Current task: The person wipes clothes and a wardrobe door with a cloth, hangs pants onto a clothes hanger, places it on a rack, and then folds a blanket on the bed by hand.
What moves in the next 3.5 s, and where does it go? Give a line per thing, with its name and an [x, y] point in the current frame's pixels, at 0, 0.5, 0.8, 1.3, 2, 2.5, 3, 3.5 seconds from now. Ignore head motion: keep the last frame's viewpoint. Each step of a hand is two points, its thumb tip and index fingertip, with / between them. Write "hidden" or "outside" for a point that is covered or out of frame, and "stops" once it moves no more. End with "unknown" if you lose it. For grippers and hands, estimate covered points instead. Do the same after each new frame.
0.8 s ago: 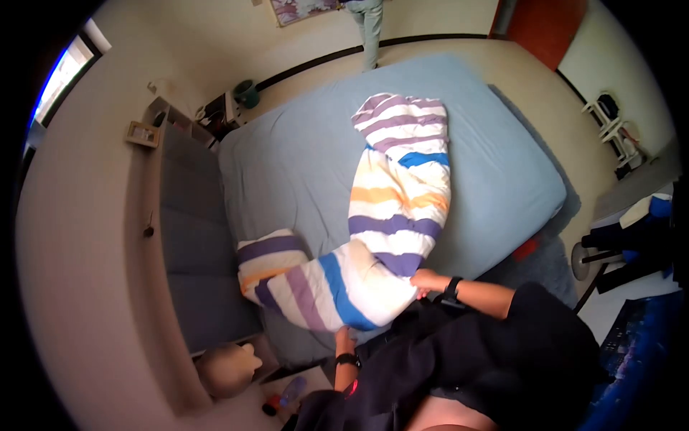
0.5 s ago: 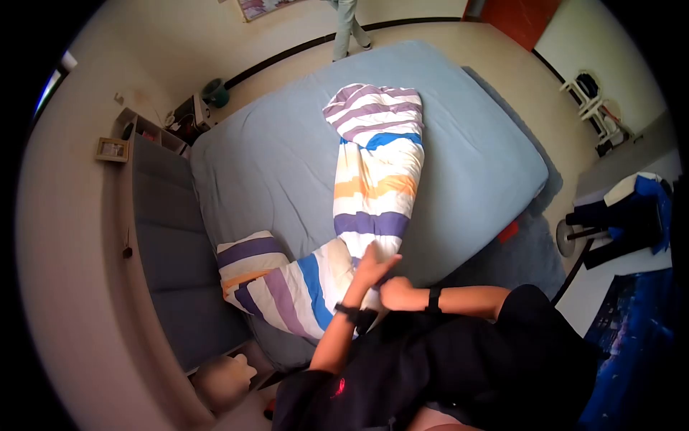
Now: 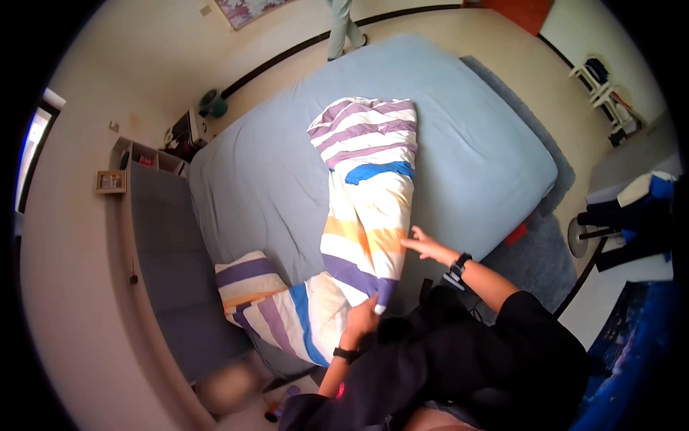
striped blanket: [353, 264] [374, 237] [404, 191] [411, 213] [411, 213] [453, 184] [480, 180] [468, 196]
left hand: [376, 313]/[376, 294] [400, 311]/[400, 291] [419, 255]/[430, 230] [411, 313]/[409, 309] [414, 261]/[408, 252] [460, 136]/[445, 120] [494, 160]/[491, 152] [532, 200]/[532, 187]
right hand: [400, 247]/[410, 232] [407, 175]/[407, 179] [507, 140]/[504, 141] [506, 279]/[504, 282] [524, 257]/[520, 256] [547, 239]/[544, 240] [537, 172]/[534, 172] [510, 166]/[510, 160]

